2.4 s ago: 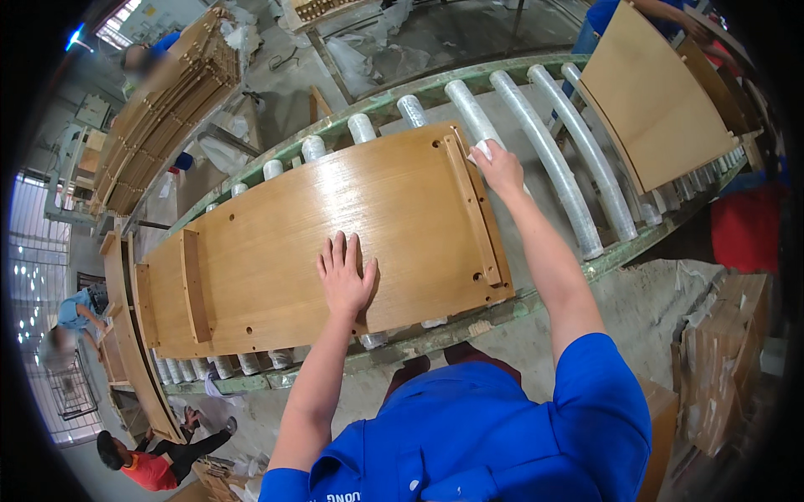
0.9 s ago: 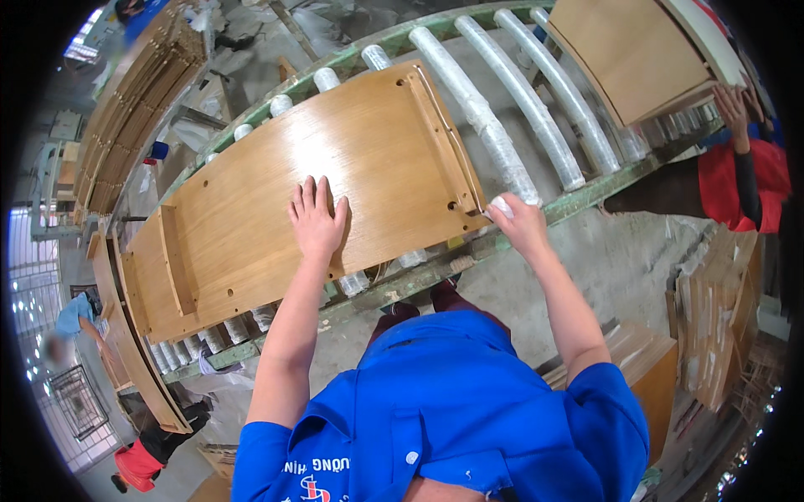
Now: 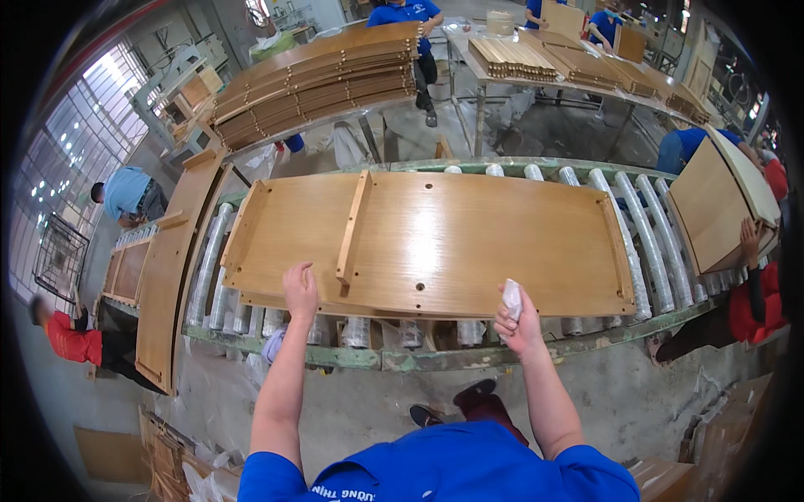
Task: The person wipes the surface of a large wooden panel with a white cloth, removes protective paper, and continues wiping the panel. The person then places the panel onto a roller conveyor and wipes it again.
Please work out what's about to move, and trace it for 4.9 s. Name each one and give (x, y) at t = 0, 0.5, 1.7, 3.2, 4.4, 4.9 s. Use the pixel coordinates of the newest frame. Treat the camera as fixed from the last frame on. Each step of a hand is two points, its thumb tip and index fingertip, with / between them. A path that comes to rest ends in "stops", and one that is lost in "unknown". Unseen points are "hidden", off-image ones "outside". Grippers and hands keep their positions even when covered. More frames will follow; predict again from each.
small white cloth: (511, 299) (407, 198) (369, 264) (388, 180) (377, 278) (383, 279)
left hand: (310, 269)/(308, 263) (345, 262)/(338, 244) (347, 262)/(339, 242) (343, 266)/(337, 244) (347, 261)/(339, 239) (334, 270)/(336, 251)
right hand: (521, 287)/(502, 287) (408, 190)/(410, 194) (366, 261)/(375, 268) (385, 176)/(396, 183) (373, 274)/(385, 278) (386, 268)/(380, 276)

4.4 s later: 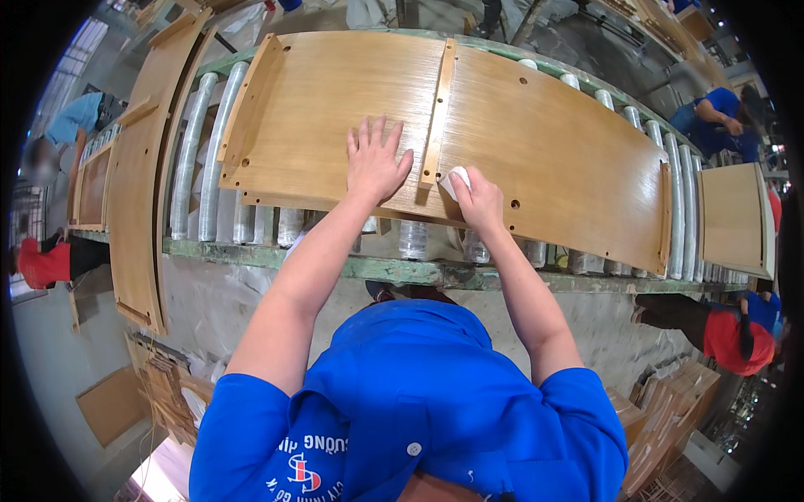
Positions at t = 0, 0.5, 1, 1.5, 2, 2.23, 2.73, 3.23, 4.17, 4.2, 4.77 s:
small white cloth: (455, 181) (482, 192) (240, 115) (234, 117) (270, 40) (275, 31) (278, 35) (256, 80) (226, 159) (226, 160) (229, 168)
left hand: (409, 150)/(398, 120) (390, 161)/(391, 135) (360, 145)/(354, 128) (367, 147)/(362, 122) (368, 152)/(368, 128) (369, 153)/(371, 130) (371, 153)/(373, 133) (367, 151)/(371, 132) (364, 133)/(362, 117) (359, 129)/(356, 116) (324, 223)/(326, 218)
right hand: (453, 176)/(462, 180) (489, 179)/(475, 186) (232, 113)/(235, 108) (224, 123)/(239, 113) (259, 44)/(272, 32) (264, 32)/(276, 22) (268, 36)/(281, 27) (248, 81)/(263, 70) (219, 162)/(231, 148) (218, 166)/(230, 151) (226, 174)/(233, 161)

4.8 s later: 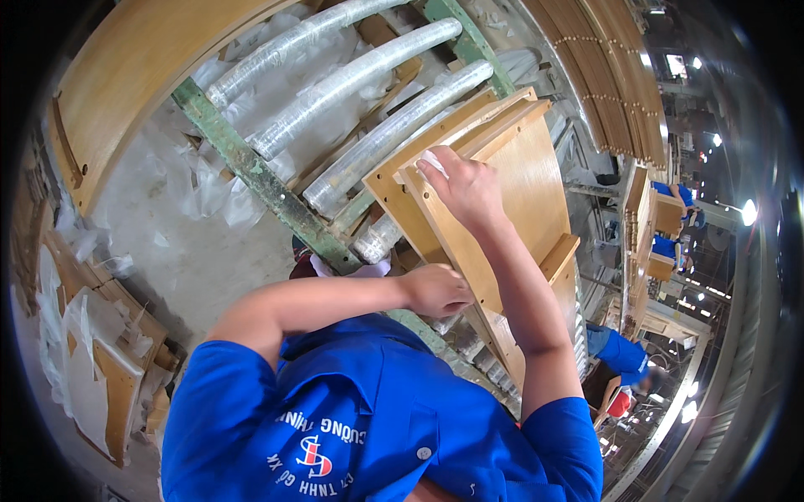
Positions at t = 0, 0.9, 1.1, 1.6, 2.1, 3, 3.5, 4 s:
small white cloth: (431, 164) (465, 239) (477, 267) (488, 295) (488, 303) (509, 355) (511, 365) (517, 383)
long wooden panel with battens: (538, 257) (538, 257) (538, 257) (538, 257) (517, 277) (524, 293) stops
left hand: (462, 301)/(466, 299) (384, 275)/(387, 271) (390, 277)/(392, 272) (403, 278)/(405, 274) (431, 260)/(423, 259) (432, 226)/(422, 224) (426, 215)/(416, 212) (418, 211)/(428, 220)
right hand: (425, 167)/(437, 160) (464, 235)/(470, 239) (479, 263)/(479, 265) (492, 292)/(488, 293) (491, 300)/(488, 305) (515, 354)/(510, 353) (518, 364)/(512, 363) (524, 382)/(520, 381)

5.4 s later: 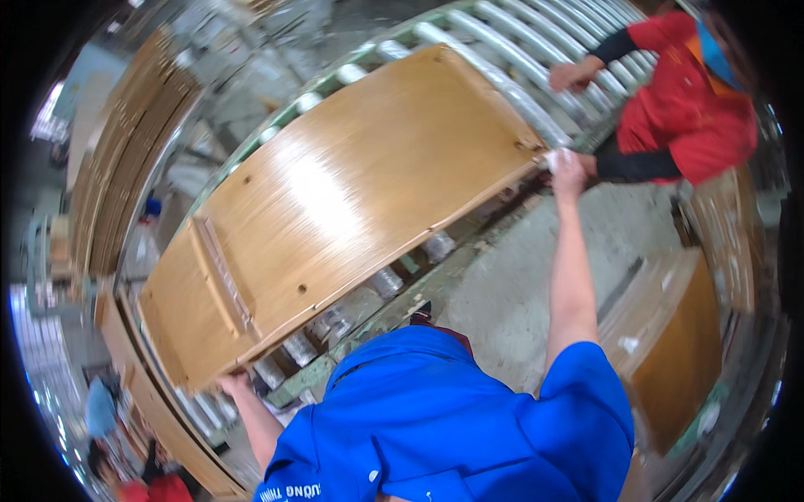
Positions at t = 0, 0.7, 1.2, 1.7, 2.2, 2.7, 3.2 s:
small white cloth: (554, 161) (491, 208) (382, 293) (415, 341) (506, 380) (478, 363) (478, 355)
long wooden panel with battens: (295, 226) (234, 280) stops
left hand: (209, 362)/(217, 353) (218, 392)/(215, 393) (216, 372)/(206, 372) (207, 370)/(195, 373) (192, 369)/(173, 372) (186, 378)/(168, 368) (208, 333)/(204, 327)
right hand: (561, 148)/(563, 150) (492, 197)/(465, 175) (399, 284)/(358, 266) (446, 337)/(390, 317) (532, 381)/(495, 353) (504, 365)/(465, 341) (506, 357)/(464, 335)

